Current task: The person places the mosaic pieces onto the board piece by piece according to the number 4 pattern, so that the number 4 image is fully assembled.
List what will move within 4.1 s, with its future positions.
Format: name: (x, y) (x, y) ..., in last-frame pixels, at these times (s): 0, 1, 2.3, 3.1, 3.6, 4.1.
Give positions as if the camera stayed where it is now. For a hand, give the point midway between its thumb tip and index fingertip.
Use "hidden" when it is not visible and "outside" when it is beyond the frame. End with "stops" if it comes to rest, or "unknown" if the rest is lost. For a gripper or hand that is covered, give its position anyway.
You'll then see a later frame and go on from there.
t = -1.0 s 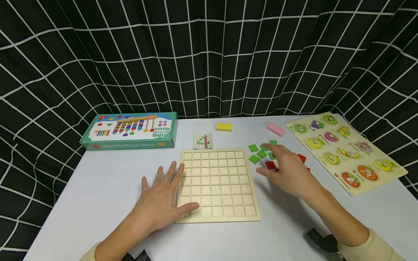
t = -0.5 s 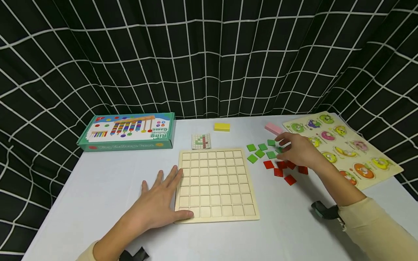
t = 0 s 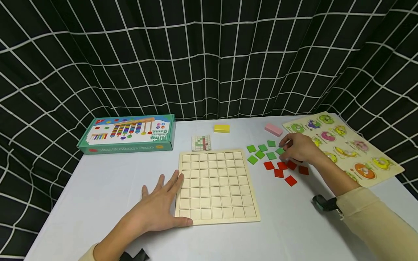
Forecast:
green square mosaic tile: (280, 151) (277, 148) (227, 152) (220, 155) stops
right hand: (284, 152) (281, 148) (232, 153) (225, 158) (225, 158) (227, 152)

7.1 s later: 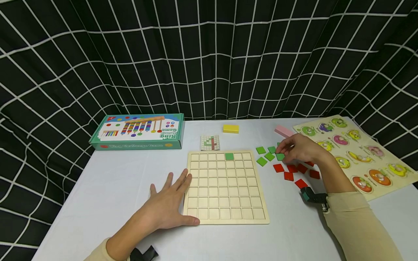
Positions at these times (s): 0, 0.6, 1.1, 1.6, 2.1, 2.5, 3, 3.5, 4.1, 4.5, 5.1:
green square mosaic tile: (280, 157) (274, 153) (261, 155) (244, 157) (229, 161) (223, 163) stops
right hand: (283, 158) (277, 153) (264, 156) (247, 159) (233, 163) (228, 164) (228, 165) (227, 165) (226, 164) (232, 159) (245, 150)

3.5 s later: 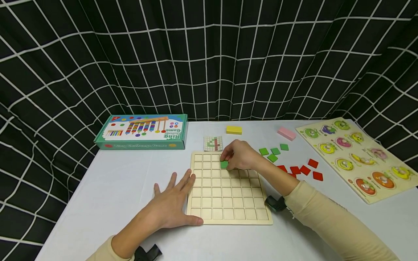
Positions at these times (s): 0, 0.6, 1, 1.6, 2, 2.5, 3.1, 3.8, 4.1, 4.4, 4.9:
right hand: (230, 166) (230, 165) (235, 159) (249, 151) (260, 151) (270, 152) (274, 159) stops

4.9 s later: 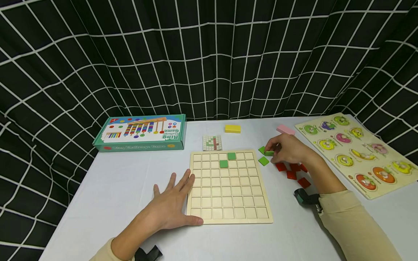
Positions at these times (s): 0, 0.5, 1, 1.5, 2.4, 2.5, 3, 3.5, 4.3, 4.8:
light green square mosaic tile: (269, 153) (268, 155) (268, 157) (267, 156) (249, 160) (246, 160) (229, 162) (217, 169) (215, 172) (215, 172)
right hand: (272, 157) (271, 158) (272, 158) (272, 158) (253, 162) (250, 163) (235, 164) (224, 171) (220, 174) (220, 175)

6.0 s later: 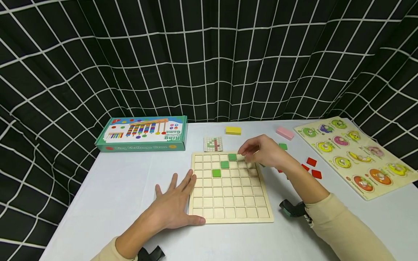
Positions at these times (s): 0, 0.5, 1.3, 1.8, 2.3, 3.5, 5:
light green square mosaic tile: (264, 162) (264, 162) (264, 162) (263, 162) (263, 161) (245, 160) (209, 178)
right hand: (248, 158) (261, 157) (268, 163) (267, 164) (267, 163) (248, 161) (214, 181)

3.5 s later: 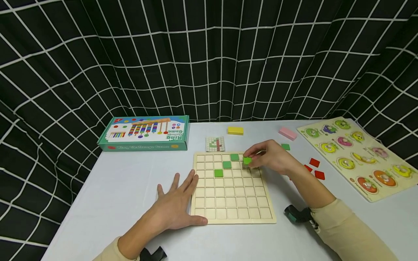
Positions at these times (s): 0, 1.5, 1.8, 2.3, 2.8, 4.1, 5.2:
light green square mosaic tile: (248, 160) (211, 179) (210, 180) stops
right hand: (250, 161) (217, 181) (215, 183) (215, 184) (216, 181) (260, 147) (279, 151)

